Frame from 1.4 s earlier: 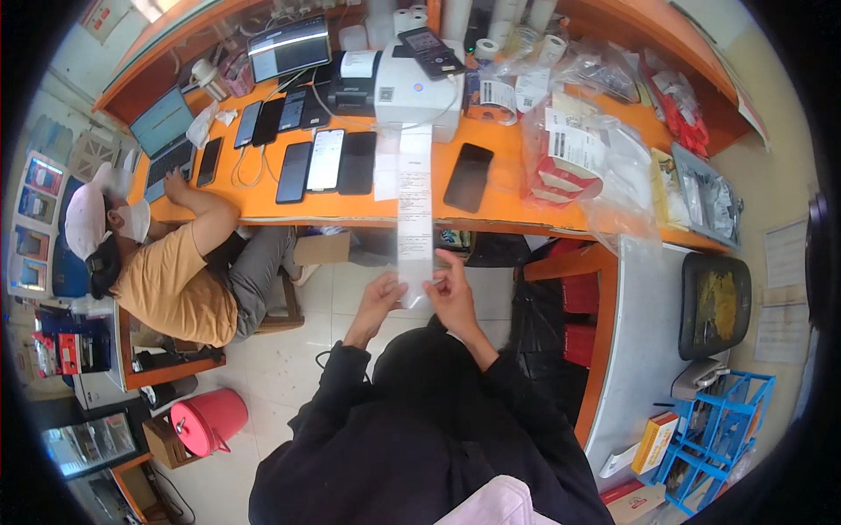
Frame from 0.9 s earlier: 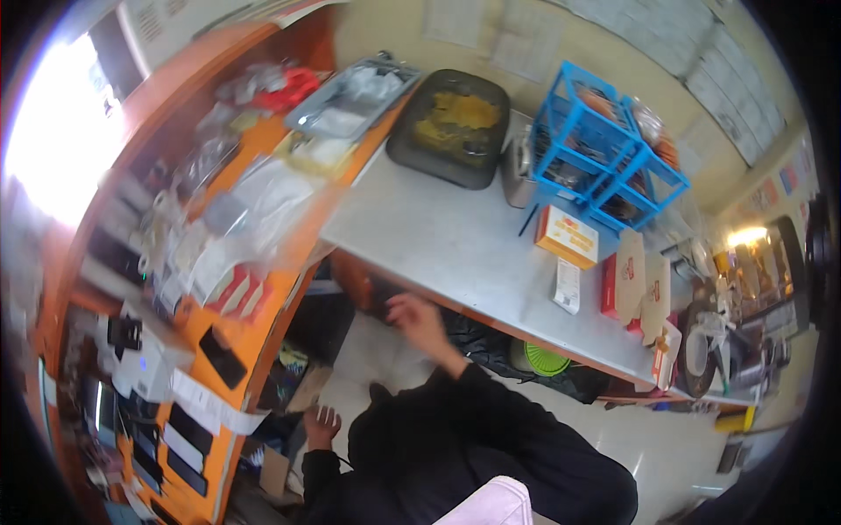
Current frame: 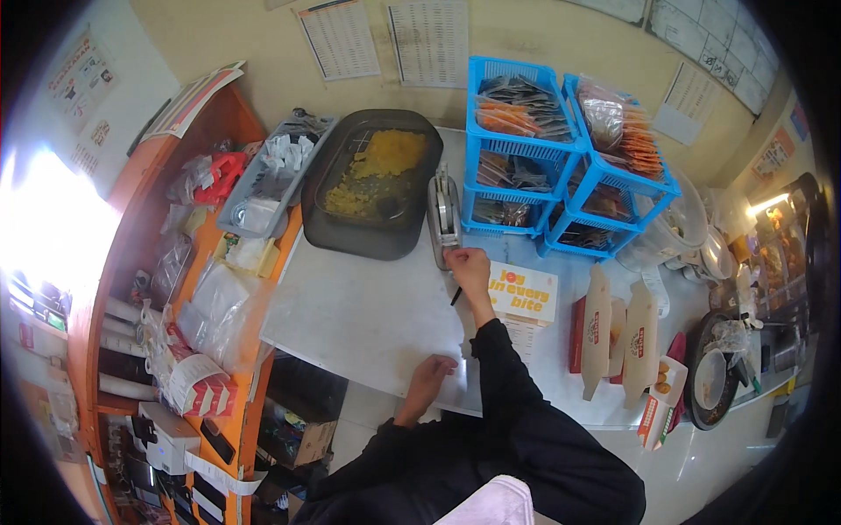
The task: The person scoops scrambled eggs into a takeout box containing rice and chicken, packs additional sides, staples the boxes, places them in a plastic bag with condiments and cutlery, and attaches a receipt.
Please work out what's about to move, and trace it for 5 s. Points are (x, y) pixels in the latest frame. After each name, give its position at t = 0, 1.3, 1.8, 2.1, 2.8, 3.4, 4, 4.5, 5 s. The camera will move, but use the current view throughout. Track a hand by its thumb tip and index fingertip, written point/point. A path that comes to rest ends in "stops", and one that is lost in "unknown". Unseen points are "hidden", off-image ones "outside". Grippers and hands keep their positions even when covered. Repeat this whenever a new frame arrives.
white and yellow 'joy in every bite' box: (522, 293) (519, 284) (522, 283) (519, 279) stops
takeout box with rice, chicken and green leaf: (590, 333) (590, 333) (590, 333) (590, 333) (590, 333) (590, 333) (579, 343) (582, 358) (481, 355)
takeout box with rice and fried chicken: (633, 343) (633, 343) (633, 343) (633, 343) (633, 343) (633, 343) (633, 343) (606, 355) (526, 385)
left hand: (448, 363)/(453, 364) (491, 288)/(469, 285) (498, 278)/(476, 279) (496, 272)/(476, 273) (497, 273)/(486, 271) (504, 306)/(497, 294) (533, 375)/(531, 367) (523, 400)/(515, 380) (411, 408)/(404, 392)
right hand: (446, 253)/(455, 253) (565, 308)/(560, 304) (522, 301)/(518, 308) (520, 302)/(516, 311) (500, 328)/(502, 315) (560, 412)/(568, 403) (582, 396)/(580, 383) (630, 357)/(638, 340) (554, 394)/(574, 365)

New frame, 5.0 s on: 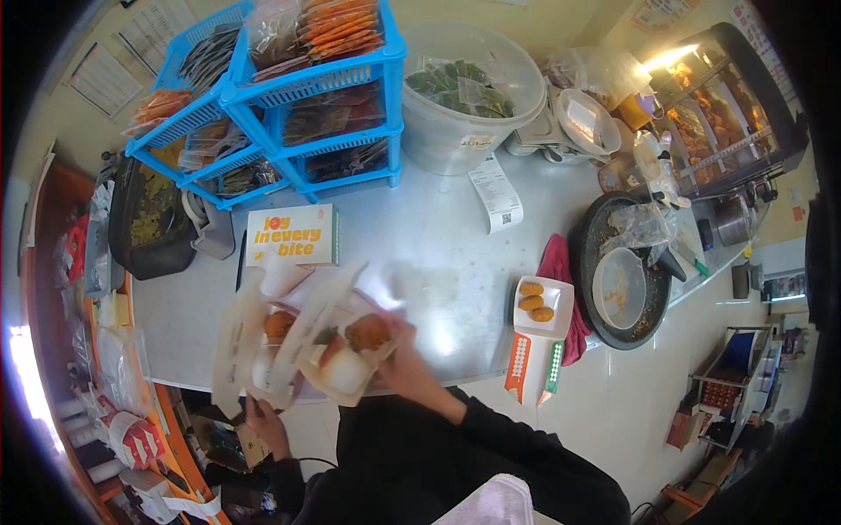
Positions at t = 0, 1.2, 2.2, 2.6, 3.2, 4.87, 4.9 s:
takeout box with rice, chicken and green leaf: (267, 341) (167, 288) stops
takeout box with rice and fried chicken: (350, 350) (229, 355) (232, 334) (231, 323) hidden (222, 329) (224, 326)
short printed receipt with QR code: (495, 194) (471, 224) (261, 373) (250, 370) stops
green and orange sauce sachets: hidden hidden hidden hidden hidden (162, 264) (214, 265)
left hand: (260, 399)/(250, 385) (196, 367)/(198, 359) (193, 344)/(200, 344) (194, 335)/(199, 339) (200, 336)/(201, 338) (191, 337)/(200, 338) (191, 336)/(200, 336)
right hand: (379, 358)/(395, 318) (493, 228)/(499, 221) (267, 369)/(271, 352) (93, 330)/(95, 321) (111, 300)/(113, 300) (170, 256)/(182, 226) (216, 259)/(231, 231)

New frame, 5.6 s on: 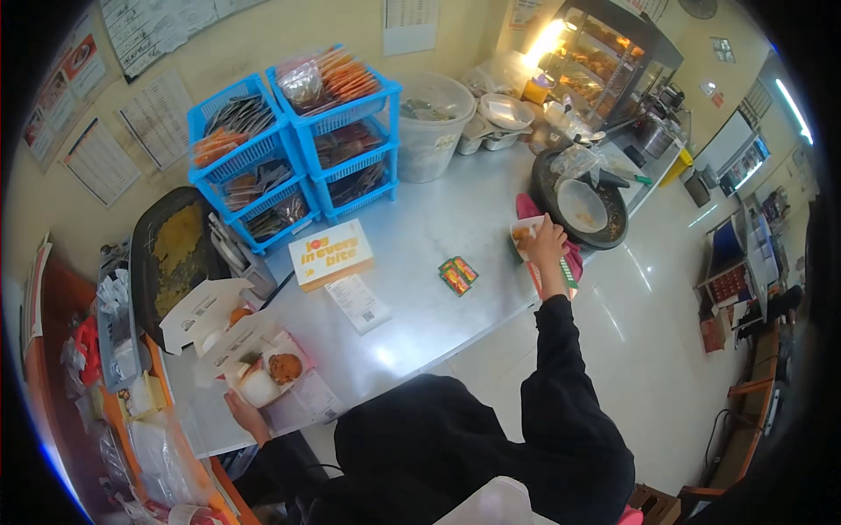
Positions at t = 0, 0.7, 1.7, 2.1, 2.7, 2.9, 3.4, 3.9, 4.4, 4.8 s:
black mesh food cover: (177, 260) (177, 260) (177, 260) (177, 260) (151, 248) (138, 184) (141, 164) (144, 159) stops
dark measuring scoop: hidden hidden hidden hidden (189, 284) (189, 284) (192, 254) (196, 254) (199, 250) (168, 263)
left hand: (229, 390)/(237, 389) (211, 392)/(205, 384) (195, 385)/(195, 362) (134, 344)/(140, 333) (102, 296)/(109, 287) (70, 240)/(74, 232) (151, 311)/(151, 317) (97, 173)/(88, 148) (116, 215)/(92, 200) (180, 323)/(187, 329)
right hand: (532, 234)/(547, 216) (308, 330)/(301, 306) (265, 302)/(263, 297) (210, 215)/(213, 230) (194, 191)/(199, 203) (193, 258)/(196, 250) (210, 254)/(206, 243) (213, 255)/(206, 250) (215, 250)/(212, 245) (184, 259)/(181, 257)

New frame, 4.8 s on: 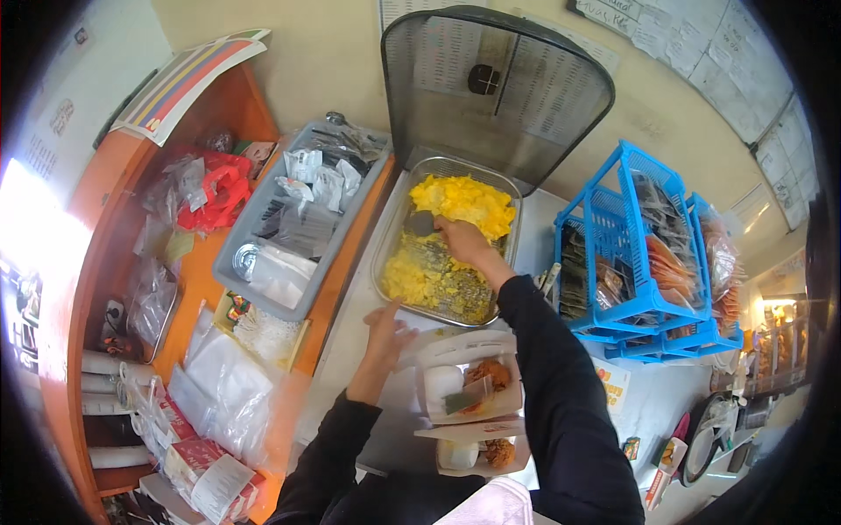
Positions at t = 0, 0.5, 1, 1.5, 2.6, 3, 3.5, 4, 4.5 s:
dark measuring scoop: (422, 223) (456, 239) (477, 282) (468, 305) (565, 444) (523, 427) (536, 431) (493, 283) (474, 293)
left hand: (391, 302)/(388, 309) (427, 305)/(441, 310) (427, 305)/(441, 309) (426, 303)/(440, 305) (447, 467)/(449, 462) (459, 469)/(464, 463) (383, 408)/(382, 399) (402, 322)/(417, 340) (418, 307)/(437, 330)
right hand: (444, 236)/(439, 228) (481, 246)/(474, 240) (502, 283)/(497, 284) (496, 303)/(492, 304) (597, 450)/(587, 440) (523, 451)/(524, 442) (535, 457)/(537, 451) (530, 298)/(523, 295) (503, 289)/(496, 287)

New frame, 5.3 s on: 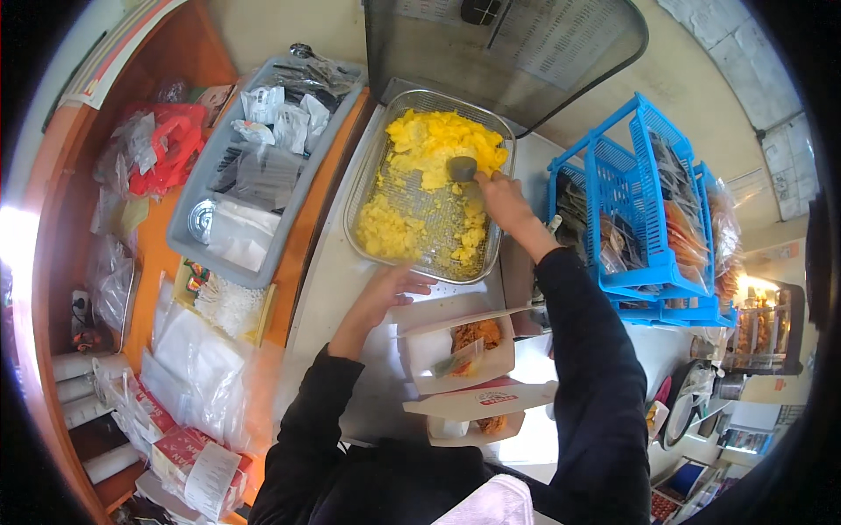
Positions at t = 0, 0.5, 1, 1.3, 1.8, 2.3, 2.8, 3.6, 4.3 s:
takeout box with rice and fried chicken: (474, 420) (474, 420) (474, 420) (474, 420) (474, 420) (474, 420) (474, 420) (482, 428) (468, 400)
dark measuring scoop: (461, 169) (459, 255) (459, 258) (462, 236) (523, 355) (498, 349) (496, 229) hidden hidden
left hand: (411, 258)/(424, 274) (409, 260)/(424, 276) (405, 256)/(423, 274) (387, 262)/(410, 281) (449, 393)/(451, 382) (448, 390)/(448, 376) (408, 390)/(419, 378) (445, 425)/(443, 410) (444, 407)/(428, 395)
right hand: (492, 195)/(483, 180) (502, 267)/(482, 256) (491, 254)/(482, 257) (498, 231)/(486, 232) (569, 355)/(553, 353) (533, 361)/(523, 355) (524, 247)/(509, 241) (532, 409)/(520, 399) (486, 395)/(501, 375)

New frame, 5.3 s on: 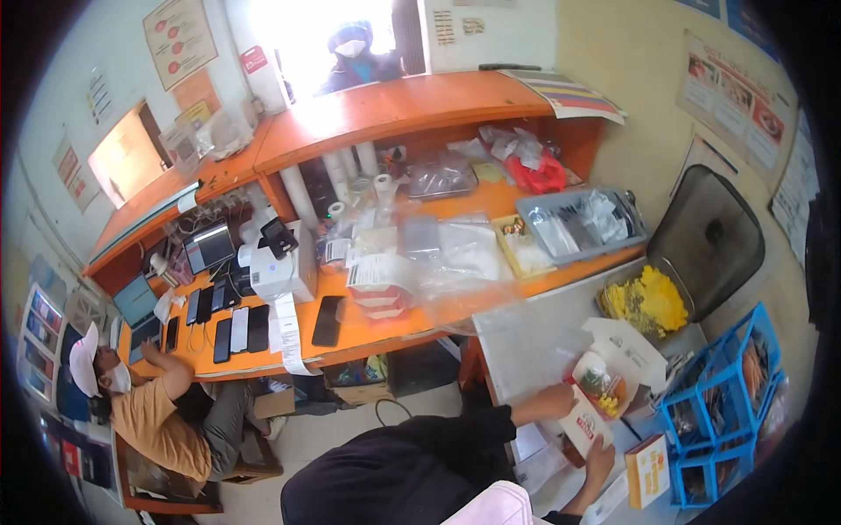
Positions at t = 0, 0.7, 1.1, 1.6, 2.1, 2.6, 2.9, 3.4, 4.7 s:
takeout box with rice and fried chicken: (582, 425) (573, 424) (573, 423) (520, 371) hidden hidden hidden hidden (491, 248)
plastic-bagged red box with receipt: hidden hidden hidden (363, 233) (363, 233) (376, 237) (389, 201) (444, 141) (355, 92)
left hand: (578, 403)/(571, 398) (548, 443)/(576, 418) (554, 431)/(575, 419) (532, 427)/(546, 413) (354, 386)/(364, 383) (328, 347)/(345, 339) (326, 344)/(343, 337) (336, 292)/(350, 289) (340, 362)/(351, 362)
right hand: (602, 437)/(609, 446) (574, 463)/(590, 440) (583, 454)/(594, 435) (553, 377)/(561, 375) (387, 212)/(381, 205) (400, 224)/(399, 223) (418, 192)/(415, 194) (481, 94)/(469, 100) (393, 189)/(394, 184)

